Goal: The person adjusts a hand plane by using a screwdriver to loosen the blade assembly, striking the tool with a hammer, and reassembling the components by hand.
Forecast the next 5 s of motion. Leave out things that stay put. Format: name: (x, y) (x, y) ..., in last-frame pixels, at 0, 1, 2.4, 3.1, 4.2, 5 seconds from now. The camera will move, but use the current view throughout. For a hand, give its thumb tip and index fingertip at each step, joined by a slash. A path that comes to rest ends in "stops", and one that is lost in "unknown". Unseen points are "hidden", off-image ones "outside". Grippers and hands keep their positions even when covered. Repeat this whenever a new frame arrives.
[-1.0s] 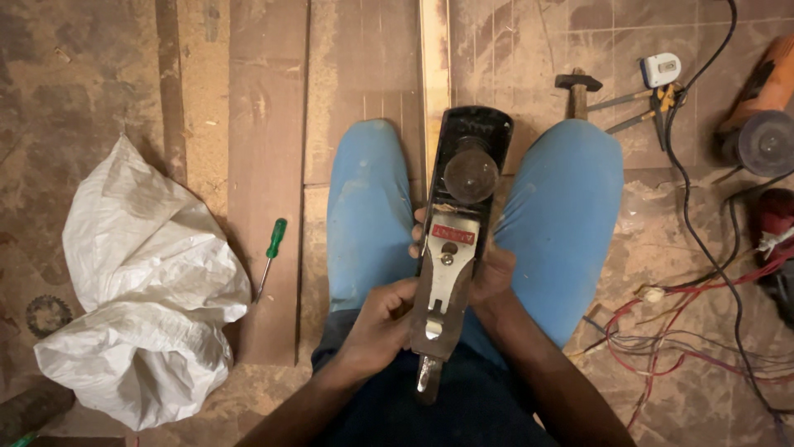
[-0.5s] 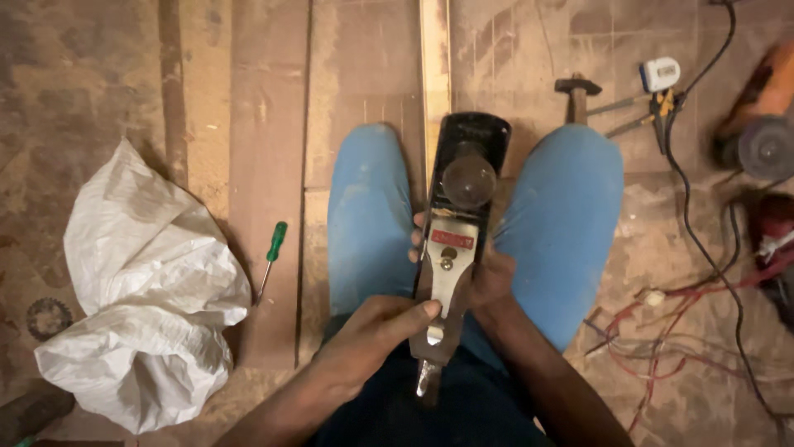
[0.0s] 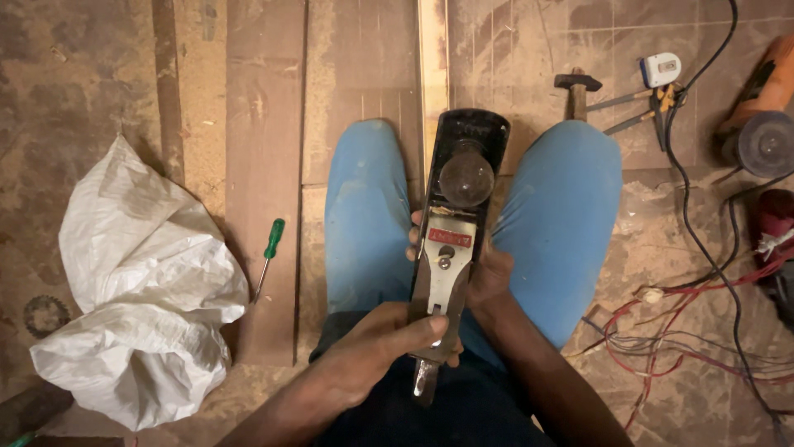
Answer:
metal hand plane: (450, 241) (448, 241) (449, 241) (448, 246) (450, 247) (443, 260)
green-handled screwdriver: (269, 255) (269, 255) (278, 239) (216, 230) (404, 209) (466, 201)
left hand: (440, 320)/(452, 348) (438, 329)/(446, 352) (287, 245)/(270, 239) (150, 240)/(234, 180) (359, 133)/(419, 216) (398, 118)/(397, 187)
right hand: (490, 239)/(434, 204) (486, 242)/(433, 205) (487, 239)/(431, 206) (486, 248)/(428, 212) (481, 250)/(451, 236) (488, 252)/(429, 219)

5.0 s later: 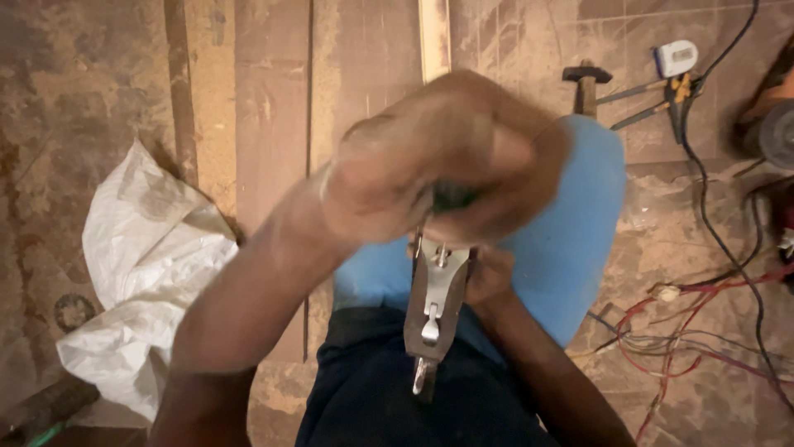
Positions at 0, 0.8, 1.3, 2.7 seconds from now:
metal hand plane: (443, 258) (434, 257) (436, 256) (426, 272)
green-handled screwdriver: (449, 201) (384, 238) (322, 251) hidden
left hand: (370, 122)/(374, 190) (303, 116)/(335, 204) (309, 226)/(313, 284) (410, 207)/(409, 149)
right hand: (488, 249)/(429, 217) (470, 248)/(411, 235) (472, 265)/(439, 242) (470, 275)/(412, 242)

